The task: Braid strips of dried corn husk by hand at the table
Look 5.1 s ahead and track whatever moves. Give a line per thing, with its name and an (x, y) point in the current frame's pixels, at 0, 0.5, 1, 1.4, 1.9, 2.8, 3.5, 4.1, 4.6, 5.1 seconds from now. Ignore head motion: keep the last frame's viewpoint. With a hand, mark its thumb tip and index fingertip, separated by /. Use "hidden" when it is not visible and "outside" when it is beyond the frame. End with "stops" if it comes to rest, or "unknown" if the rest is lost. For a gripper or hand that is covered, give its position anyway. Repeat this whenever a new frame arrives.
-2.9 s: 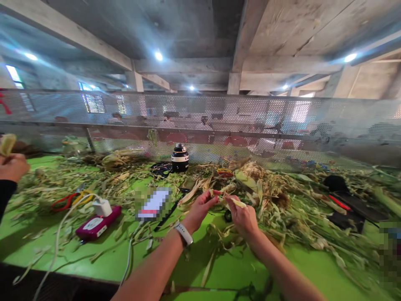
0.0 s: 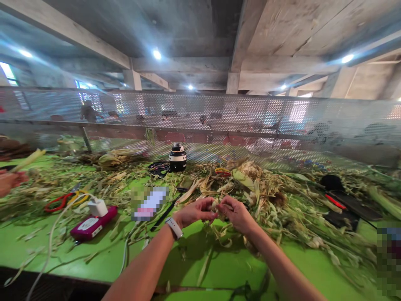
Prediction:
braid of dried corn husk strips: (217, 207) (217, 207) (218, 201) (218, 199) (216, 200) (219, 198) (217, 199) (216, 198) (216, 200) (215, 203)
left hand: (219, 217)/(219, 211) (218, 213)/(216, 206) (219, 206)/(210, 192) (218, 201)/(216, 201) (211, 204)/(214, 205) (221, 205)/(217, 203) (217, 201)/(214, 201) (216, 200)/(215, 198) (215, 200)/(214, 199) (216, 207)/(213, 206)
right hand: (218, 205)/(222, 211) (219, 205)/(223, 210) (221, 202)/(224, 204) (221, 203)/(224, 204) (220, 203)/(222, 206) (224, 204)/(224, 192) (221, 212)/(218, 208) (221, 203)/(228, 212) (227, 194)/(224, 208) (226, 215)/(212, 210)

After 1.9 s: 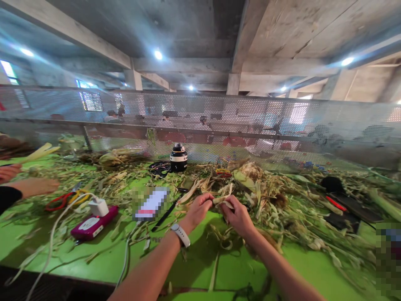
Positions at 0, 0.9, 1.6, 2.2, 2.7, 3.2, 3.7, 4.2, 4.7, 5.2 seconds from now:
left hand: (213, 204)/(215, 206) (222, 206)/(219, 204) (219, 202)/(216, 201) (217, 201)/(216, 199) (217, 200)/(216, 199) (218, 208)/(215, 207) (218, 211)/(216, 210) (221, 207)/(218, 207) (219, 213)/(222, 202) (220, 202)/(215, 208)
right hand: (222, 204)/(224, 207) (225, 205)/(225, 193) (222, 213)/(220, 208) (222, 204)/(229, 212) (229, 195)/(225, 208) (227, 216)/(214, 211) (224, 219)/(215, 213) (222, 207)/(217, 209) (220, 210)/(218, 212) (219, 208)/(218, 212)

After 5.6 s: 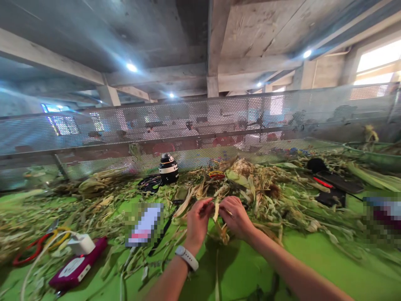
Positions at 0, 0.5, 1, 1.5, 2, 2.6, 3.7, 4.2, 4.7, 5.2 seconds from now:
braid of dried corn husk strips: (216, 206) (212, 210) (211, 213) (216, 208) (218, 206) (214, 201) (210, 205) (213, 203) stops
left hand: (214, 205)/(212, 201) (214, 206)/(211, 211) (213, 206)/(210, 214) (212, 203)/(210, 205) (215, 206)/(211, 205) (213, 205)/(210, 199) (212, 206)/(204, 201) stops
right hand: (217, 208)/(217, 212) (216, 214)/(213, 216) (215, 218)/(211, 220) (219, 208)/(216, 211) (220, 207)/(216, 207) (220, 203)/(220, 207) (218, 203)/(220, 208) (222, 202)/(223, 208) (223, 204)/(222, 209) (218, 208)/(219, 212)

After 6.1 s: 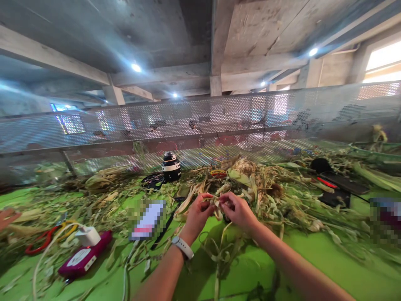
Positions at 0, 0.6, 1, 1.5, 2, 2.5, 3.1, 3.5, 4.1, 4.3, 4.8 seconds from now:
braid of dried corn husk strips: (216, 202) (226, 213) (235, 224) (233, 223) (219, 207) (220, 200) (217, 202) (211, 197) (208, 199) (208, 200) (213, 200)
left hand: (219, 206)/(213, 199) (231, 221)/(226, 213) (239, 239)/(239, 240) (236, 230)/(235, 239) (222, 207)/(212, 218) (221, 204)/(217, 216) (215, 199)/(213, 204) (213, 195)/(217, 195) (211, 195)/(211, 196) (210, 194)/(211, 196) (217, 199)/(215, 208)
right hand: (222, 205)/(219, 201) (221, 200)/(224, 210) (230, 190)/(230, 197) (231, 186)/(229, 191) (224, 203)/(224, 207) (230, 198)/(224, 196) (227, 198)/(227, 202) (215, 205)/(217, 210) (210, 217)/(218, 224) (216, 207)/(223, 218) (219, 201)/(225, 211)

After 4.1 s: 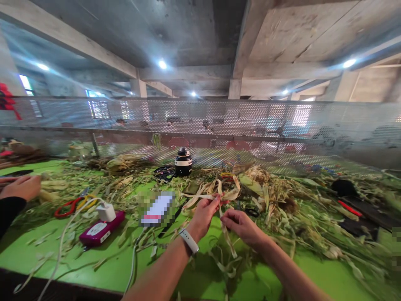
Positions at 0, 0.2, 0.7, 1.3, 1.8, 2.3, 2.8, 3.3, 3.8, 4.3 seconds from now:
braid of dried corn husk strips: (220, 201) (219, 201) (224, 202) (230, 206) (225, 212) (227, 213) (235, 213) (224, 202) stops
left hand: (224, 197)/(223, 198) (222, 196)/(223, 198) (229, 202)/(225, 211) (232, 206)/(230, 215) (240, 225)/(229, 233) (239, 223)/(230, 231) (240, 220)/(239, 230) (228, 204)/(228, 204) (229, 202)/(230, 205) (225, 200)/(224, 207)
right hand: (220, 218)/(227, 228) (227, 209)/(232, 222) (230, 205)/(234, 216) (239, 199)/(233, 204) (229, 208)/(228, 204) (224, 211)/(221, 214) (237, 198)/(232, 205) (234, 206)/(236, 216) (220, 218)/(224, 228) (221, 222)/(221, 234)

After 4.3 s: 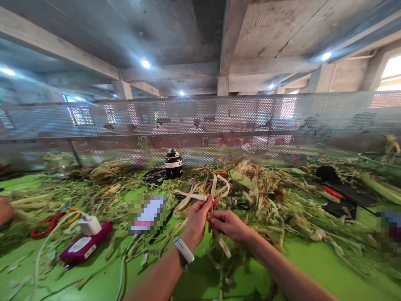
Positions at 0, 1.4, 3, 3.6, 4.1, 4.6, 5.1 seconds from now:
braid of dried corn husk strips: (212, 201) (220, 199) (213, 202) (214, 199) (226, 208) (218, 203) (216, 204)
left hand: (214, 198)/(214, 205) (221, 202)/(220, 212) (214, 200)/(214, 197) (216, 199)/(217, 206) (231, 215)/(228, 221) (222, 203)/(218, 216) (216, 201)/(214, 211)
right hand: (210, 220)/(212, 232) (224, 197)/(224, 203) (220, 207)/(217, 209) (249, 186)/(227, 194) (225, 197)/(221, 203) (235, 187)/(233, 192) (221, 209)/(223, 216)

